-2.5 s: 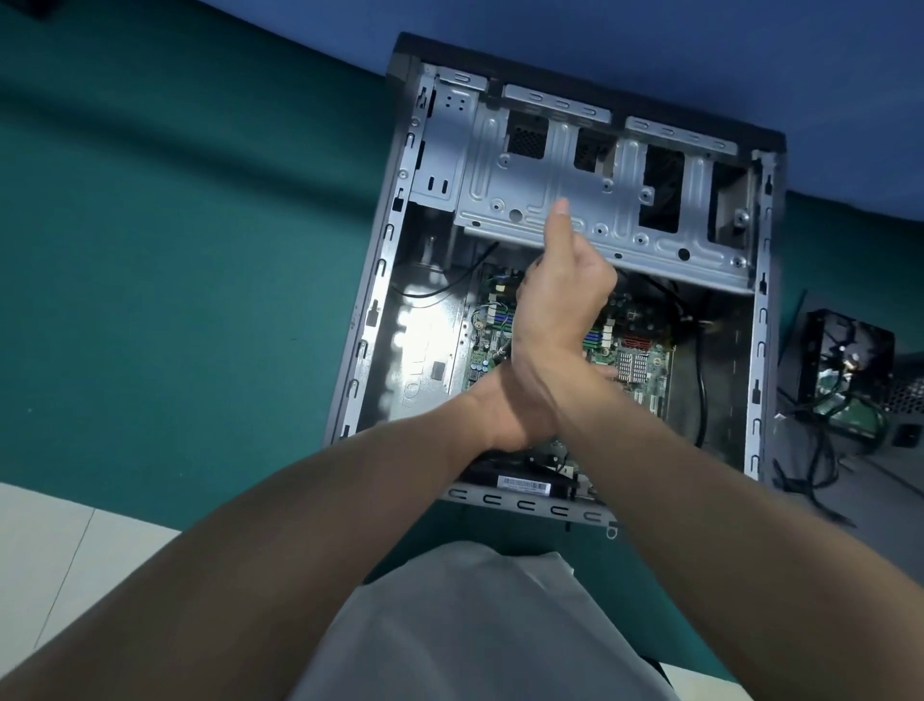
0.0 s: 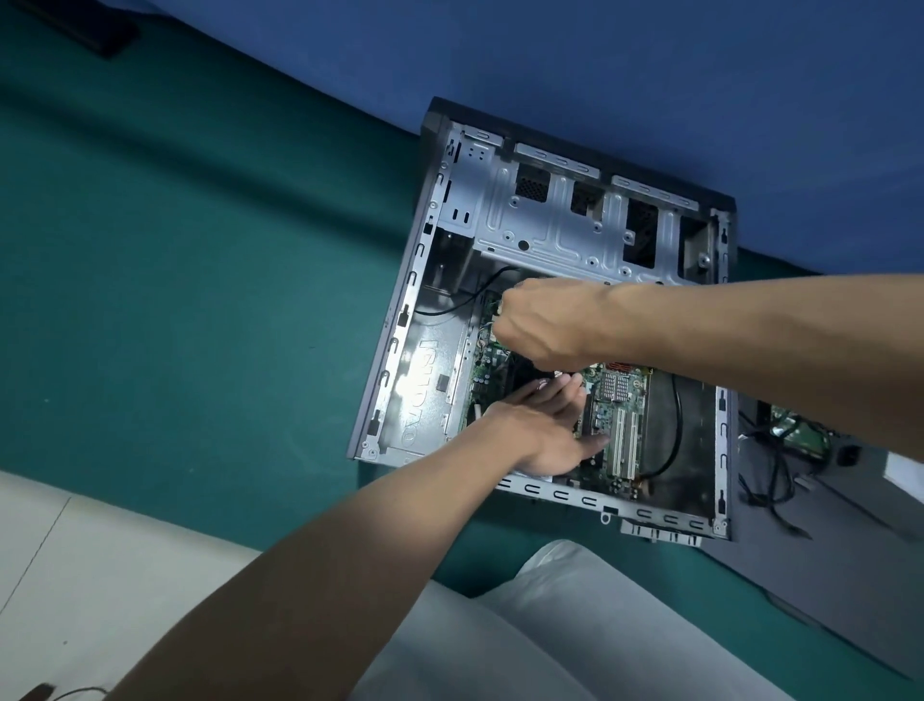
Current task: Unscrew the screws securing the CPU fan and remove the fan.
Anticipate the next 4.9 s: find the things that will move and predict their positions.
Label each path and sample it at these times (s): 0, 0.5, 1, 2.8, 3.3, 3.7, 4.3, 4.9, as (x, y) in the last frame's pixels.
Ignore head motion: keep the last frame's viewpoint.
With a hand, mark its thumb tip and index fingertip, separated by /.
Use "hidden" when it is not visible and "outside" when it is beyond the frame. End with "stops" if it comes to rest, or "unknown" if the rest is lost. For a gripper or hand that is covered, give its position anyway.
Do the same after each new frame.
left hand: (606, 438)/(583, 385) (603, 440)/(584, 382) (600, 440)/(574, 390) (601, 446)/(582, 387) (602, 448)/(583, 382) (599, 447)/(581, 386) (597, 442)/(583, 381) (548, 408)/(567, 355)

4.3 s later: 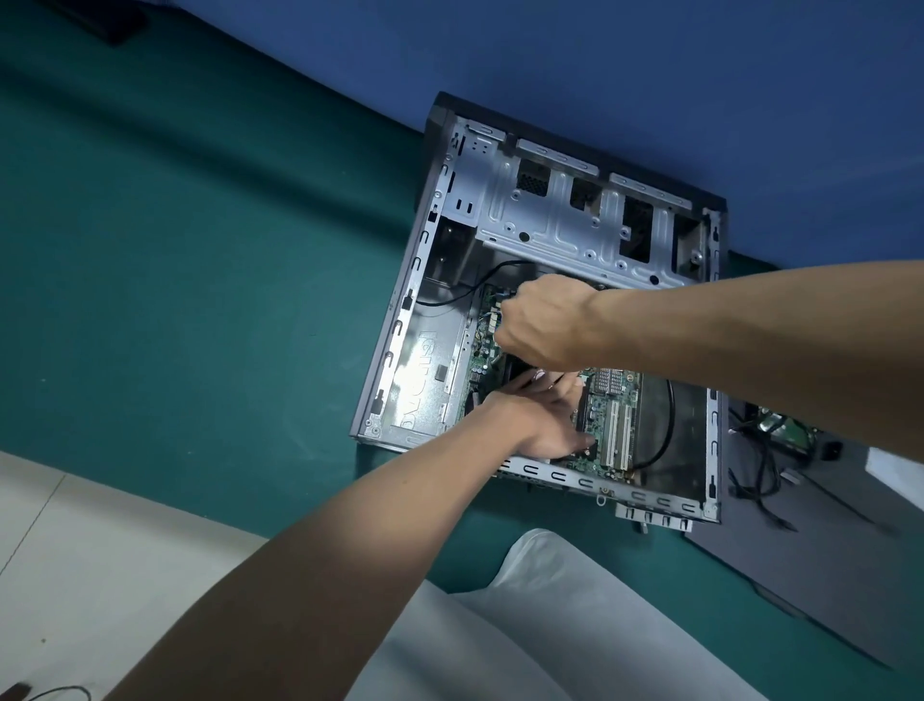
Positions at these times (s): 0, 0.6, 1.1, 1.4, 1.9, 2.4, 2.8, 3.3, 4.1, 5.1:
yellow-handled screwdriver: hidden hidden (532, 329) (538, 341) (539, 340) (540, 338) (541, 337) (535, 341) (525, 347) (570, 380)
left hand: (592, 430)/(579, 372) (545, 397)/(564, 346) (550, 393)/(563, 361) (554, 399)/(571, 346) (557, 392)/(565, 364) (563, 390)/(575, 379) (554, 403)/(573, 373) (550, 402)/(566, 383) (561, 382)/(569, 370) (463, 397)/(523, 331)
right hand: (512, 316)/(540, 332) (530, 312)/(553, 319) (517, 338)/(545, 343) (534, 319)/(544, 338) (504, 328)/(534, 334) (525, 341)/(563, 341) (535, 326)/(542, 343) (516, 335)/(537, 336) (532, 331)/(558, 338) (545, 365)/(564, 388)

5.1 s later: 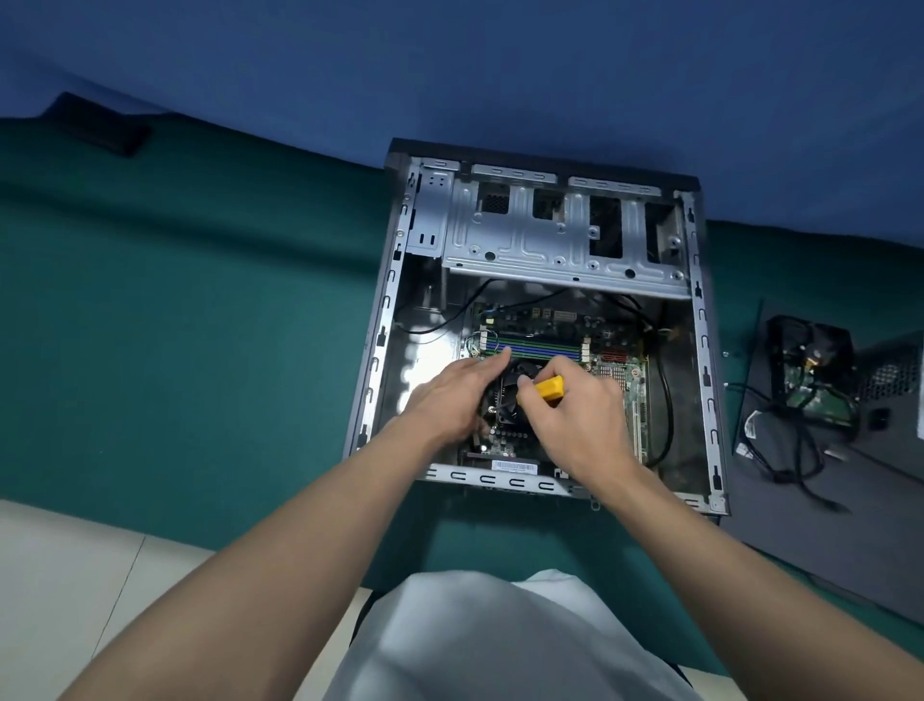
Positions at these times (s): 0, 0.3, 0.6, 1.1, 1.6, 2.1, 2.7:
yellow-handled screwdriver: (546, 389) (546, 392) (543, 391) (511, 371) (506, 389) (502, 397) (494, 380)
left hand: (461, 416)/(508, 343) (465, 415)/(508, 343) (467, 418)/(509, 343) (468, 419)/(508, 356) (450, 411)/(510, 350) (453, 401)/(510, 354) (449, 388)/(507, 355)
right hand: (521, 377)/(539, 398) (522, 379)/(535, 397) (521, 378)/(533, 397) (494, 350)/(531, 379) (508, 379)/(516, 380) (489, 374)/(515, 401) (474, 387)/(509, 391)

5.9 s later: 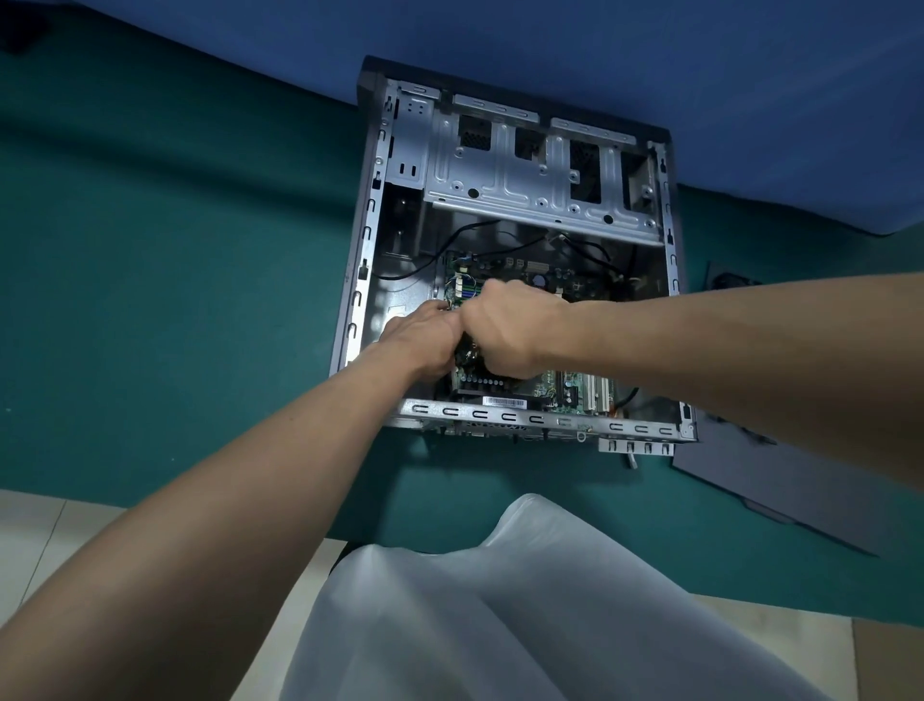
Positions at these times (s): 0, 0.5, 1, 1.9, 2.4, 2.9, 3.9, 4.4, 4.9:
left hand: (432, 350)/(470, 321) (435, 349)/(472, 322) (463, 389)/(482, 303) (493, 370)/(483, 300) (494, 368)/(485, 293) (494, 368)/(482, 307) (492, 368)/(483, 297) (493, 366)/(489, 290) (498, 363)/(479, 318)

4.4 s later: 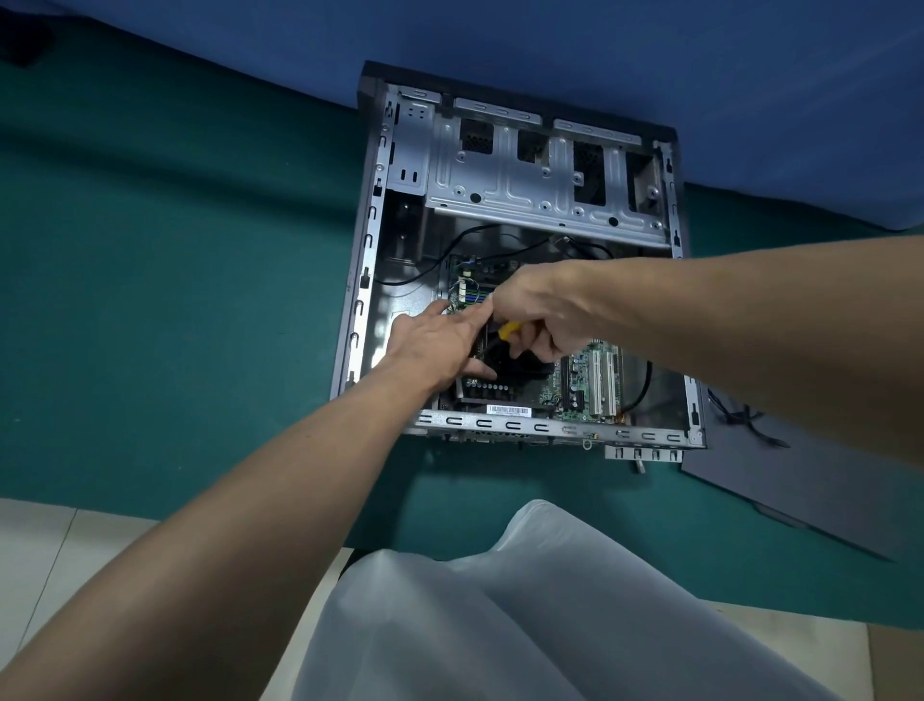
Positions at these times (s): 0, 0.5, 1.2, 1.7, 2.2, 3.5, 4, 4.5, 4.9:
yellow-handled screwdriver: (508, 330) (500, 326) (485, 321) (495, 319) (504, 317) hidden hidden (505, 328) (495, 323)
left hand: (497, 372)/(493, 294) (502, 369)/(483, 323) (496, 369)/(479, 324) (489, 368)/(469, 329) (493, 366)/(489, 297) (455, 298)/(438, 312) (455, 345)/(455, 351) (496, 370)/(493, 293) (496, 369)/(481, 311)
right hand: (490, 328)/(503, 343) (482, 331)/(490, 327) (446, 239)/(480, 294) (479, 232)/(492, 299) (532, 225)/(518, 290) (427, 263)/(454, 339) (471, 221)/(465, 297) (491, 303)/(525, 322) (488, 320)/(494, 315)

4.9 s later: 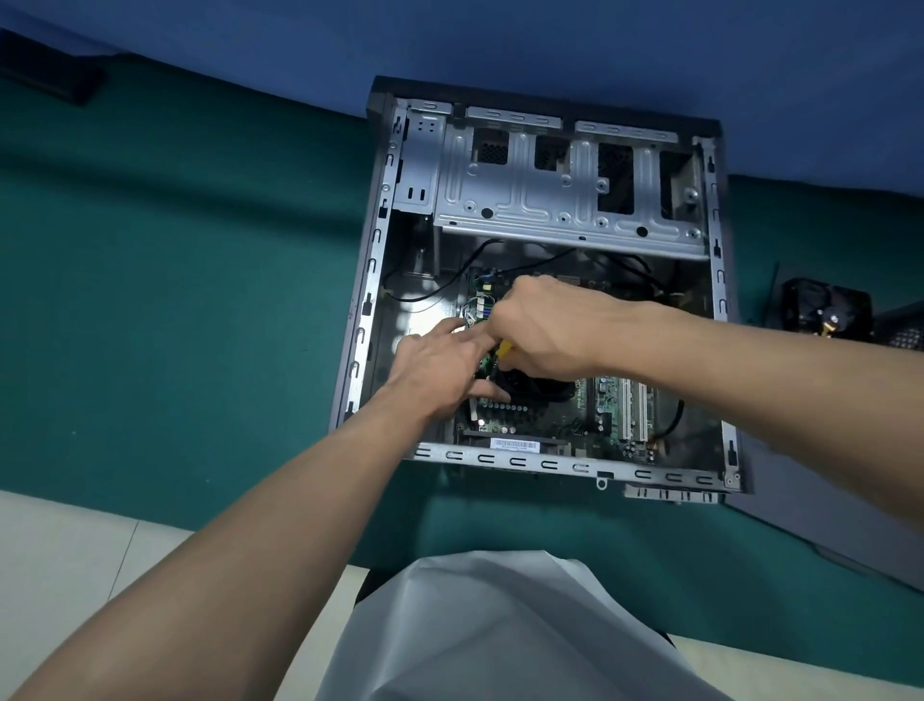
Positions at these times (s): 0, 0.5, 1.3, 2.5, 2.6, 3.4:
yellow-handled screwdriver: (504, 348) (534, 330) (589, 297) hidden hidden hidden
left hand: (511, 393)/(498, 329) (512, 394)/(496, 324) (516, 386)/(490, 308) (495, 333)/(475, 321) (454, 362)/(455, 349) (441, 398)/(470, 350)
right hand: (495, 346)/(504, 339) (497, 343)/(528, 359) (574, 298)/(586, 308) (781, 333)/(776, 333) (753, 297)/(740, 298) (479, 322)/(483, 329)

